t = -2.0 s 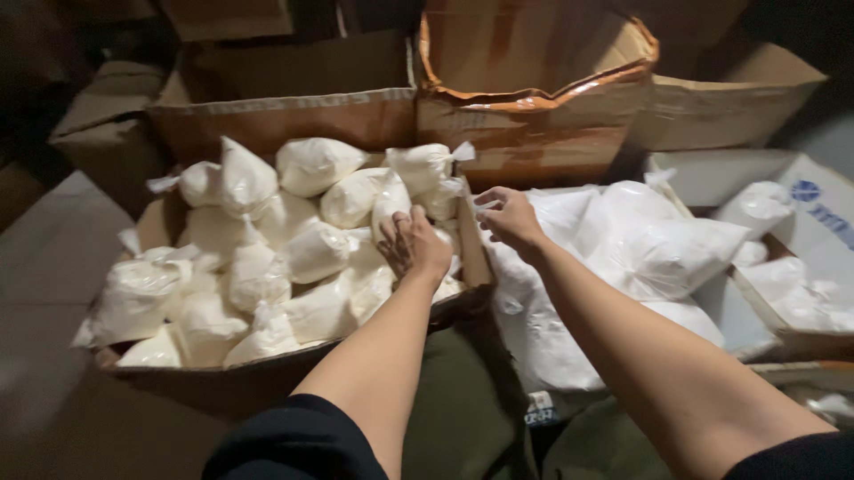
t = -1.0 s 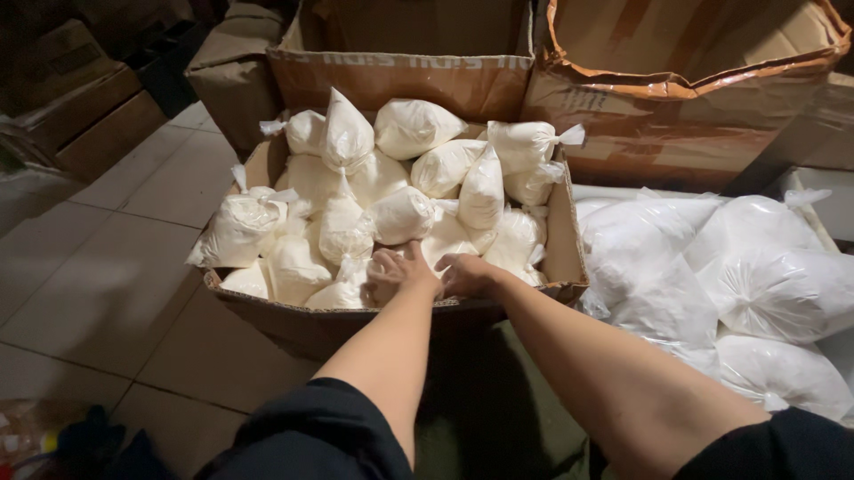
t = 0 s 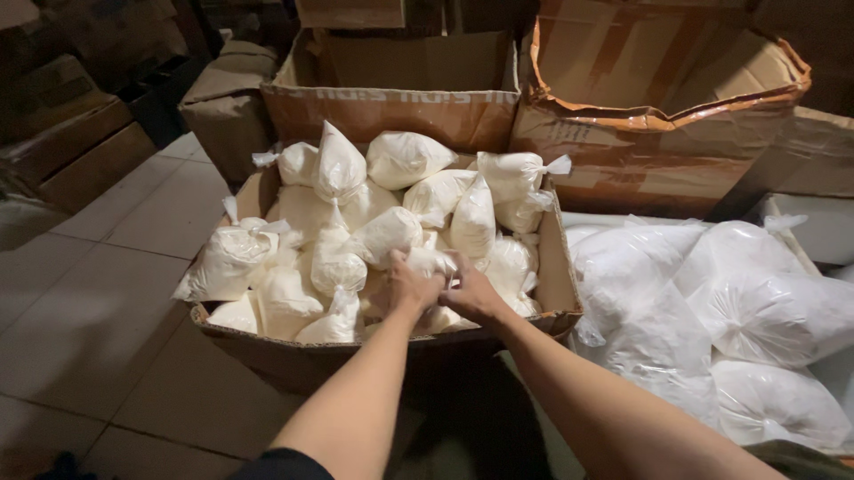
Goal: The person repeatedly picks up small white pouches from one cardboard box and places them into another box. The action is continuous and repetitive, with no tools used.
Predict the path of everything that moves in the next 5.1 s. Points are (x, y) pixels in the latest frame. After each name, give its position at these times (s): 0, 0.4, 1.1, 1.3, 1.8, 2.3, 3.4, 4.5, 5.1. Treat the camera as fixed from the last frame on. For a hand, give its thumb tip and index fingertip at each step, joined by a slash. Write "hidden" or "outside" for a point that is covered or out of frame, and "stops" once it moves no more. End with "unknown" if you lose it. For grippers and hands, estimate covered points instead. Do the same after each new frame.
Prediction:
small cream-white powder pouch: (427, 269) (451, 265) (466, 270) (485, 251) (596, 230) (792, 295) outside outside outside
left hand: (441, 275)/(405, 251) (450, 243)/(416, 255) (440, 243)/(450, 244) (446, 228)/(455, 240) (506, 210)/(545, 222) (779, 242)/(753, 260) outside outside outside
right hand: (439, 292)/(446, 253) (438, 301)/(462, 239) (459, 285)/(492, 258) (467, 296)/(506, 243) (610, 269)/(642, 228) outside/(819, 306) outside outside outside

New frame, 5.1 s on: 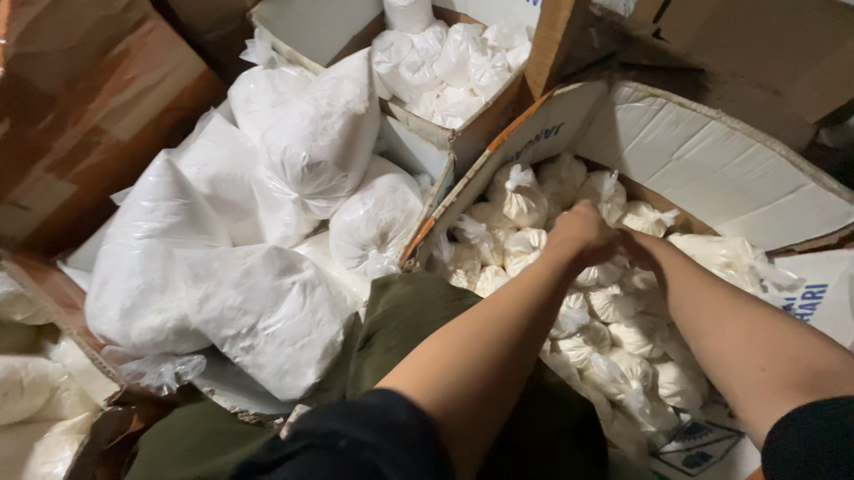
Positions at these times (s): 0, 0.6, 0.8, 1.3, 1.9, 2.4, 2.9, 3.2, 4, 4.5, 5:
small cream-white powder pouch: (600, 269) (614, 287) (613, 291) (579, 265) (579, 265) hidden hidden hidden hidden hidden hidden
plump cream-white powder pouch: (37, 451) (37, 451) (37, 451) (37, 451) (37, 451) (37, 451) (37, 451) (37, 451) (37, 451) (41, 462) outside
left hand: (618, 243)/(589, 223) (608, 272)/(605, 254) (601, 276)/(597, 265) (589, 217)/(580, 209) (555, 219)/(539, 243) (344, 270)/(354, 303) (7, 465)/outside outside outside outside outside
right hand: (601, 255)/(606, 251) (586, 262)/(587, 261) (586, 258)/(588, 258) (602, 238)/(597, 235) (586, 245)/(582, 261) (510, 257)/(514, 233) (287, 231)/(290, 197) outside outside/(65, 453) outside outside

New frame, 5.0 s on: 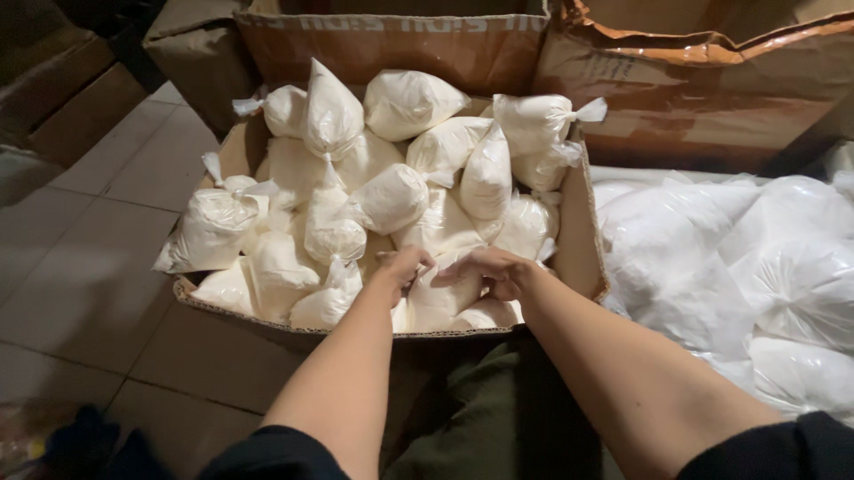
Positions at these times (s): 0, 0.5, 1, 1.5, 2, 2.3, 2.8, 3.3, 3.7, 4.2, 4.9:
plump cream-white powder pouch: (444, 277) (456, 276) (529, 254) (633, 278) (735, 290) (786, 321) outside outside outside outside outside
left hand: (430, 261)/(390, 260) (433, 226)/(436, 231) (537, 244)/(537, 222) (636, 241)/(643, 245) (721, 234)/(673, 253) (746, 235)/(703, 255) outside/(847, 306) outside outside outside outside
right hand: (440, 278)/(439, 280) (479, 248)/(471, 244) (553, 192)/(538, 197) (713, 214)/(648, 212) (759, 350)/(767, 304) (807, 386)/(804, 334) outside outside outside outside outside

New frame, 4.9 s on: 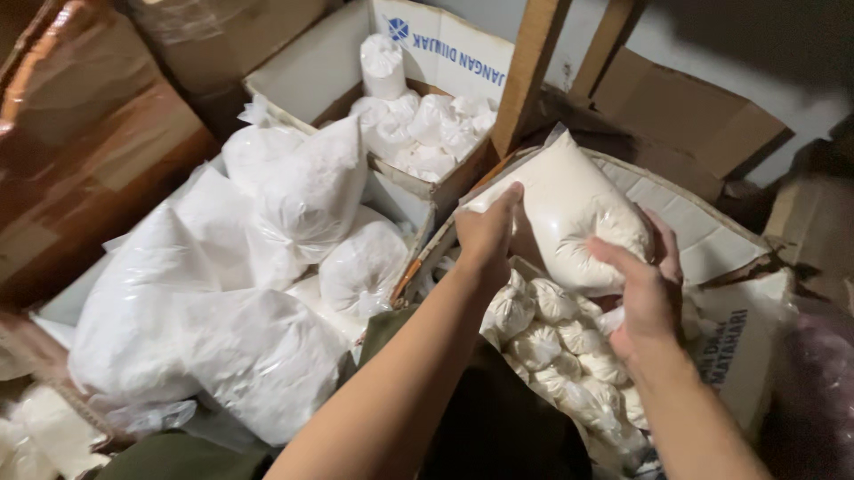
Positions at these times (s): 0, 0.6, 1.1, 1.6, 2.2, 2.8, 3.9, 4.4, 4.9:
plump cream-white powder pouch: (571, 213) (595, 228) (554, 216) (531, 202) (528, 200) (523, 198) (504, 210) stops
left hand: (517, 183)/(508, 197) (560, 221)/(567, 237) (557, 217)/(559, 233) (541, 207)/(506, 186) (532, 193)/(514, 176) (537, 215)/(513, 205) (436, 247)/(432, 237) (254, 332)/(257, 307) outside
right hand: (593, 245)/(630, 205) (612, 227)/(640, 206) (553, 202)/(568, 188) (518, 178)/(535, 182) (542, 186)/(512, 197) (530, 199)/(511, 208) (466, 247)/(463, 240) (323, 265)/(324, 248) outside

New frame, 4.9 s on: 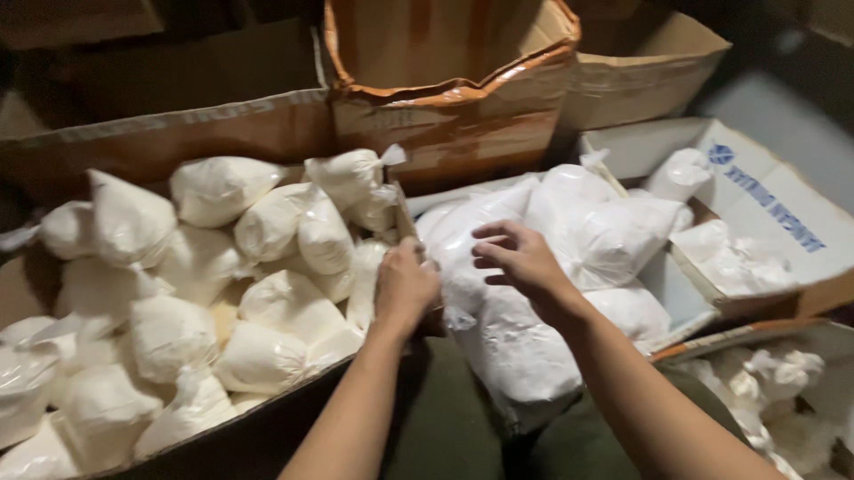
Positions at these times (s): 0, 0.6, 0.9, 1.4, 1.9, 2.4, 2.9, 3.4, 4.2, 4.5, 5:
knotted cream-white powder pouch: (367, 277) (369, 277) (368, 281) (385, 251) (529, 261) (686, 337) (792, 371) outside outside outside outside
left hand: (430, 260)/(419, 247) (362, 301)/(343, 291) (352, 306)/(338, 295) (392, 287)/(357, 228) (525, 293)/(516, 216) (728, 342)/(713, 309) (842, 353)/(834, 351) outside outside outside outside/(842, 456)
right hand: (479, 248)/(475, 238) (357, 266)/(359, 235) (366, 274)/(373, 248) (399, 249)/(387, 217) (571, 255)/(572, 223) (762, 299)/(775, 271) outside outside outside outside outside

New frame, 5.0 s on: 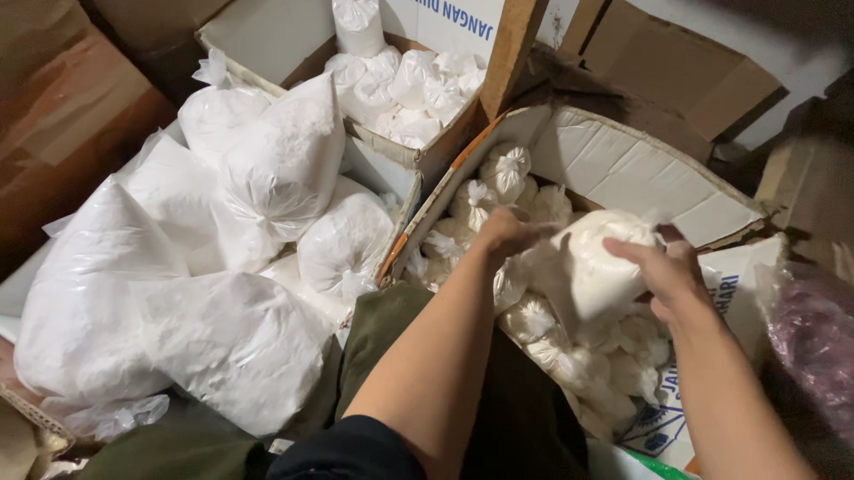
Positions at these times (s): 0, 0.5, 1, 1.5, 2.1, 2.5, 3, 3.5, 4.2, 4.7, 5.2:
knotted cream-white powder pouch: (595, 267) (573, 180) (527, 209) (533, 214) (525, 226) (525, 230) (520, 223) (520, 223) (520, 223) hidden hidden
left hand: (560, 228)/(530, 222) (521, 231)/(509, 229) (521, 241)/(507, 229) (518, 222)/(506, 219) (517, 243)/(504, 230) (513, 236)/(504, 232) (515, 240)/(496, 233) (499, 249)/(498, 230) (399, 201)/(406, 170) (100, 242)/(100, 203) outside
right hand: (609, 243)/(634, 222) (583, 166)/(612, 135) (526, 218)/(538, 190) (529, 191)/(526, 200) (517, 195)/(507, 217) (538, 197)/(540, 204) (601, 242)/(587, 244) (587, 259)/(594, 254) (544, 235)/(549, 220) (387, 206)/(392, 185) (19, 271)/(41, 248)

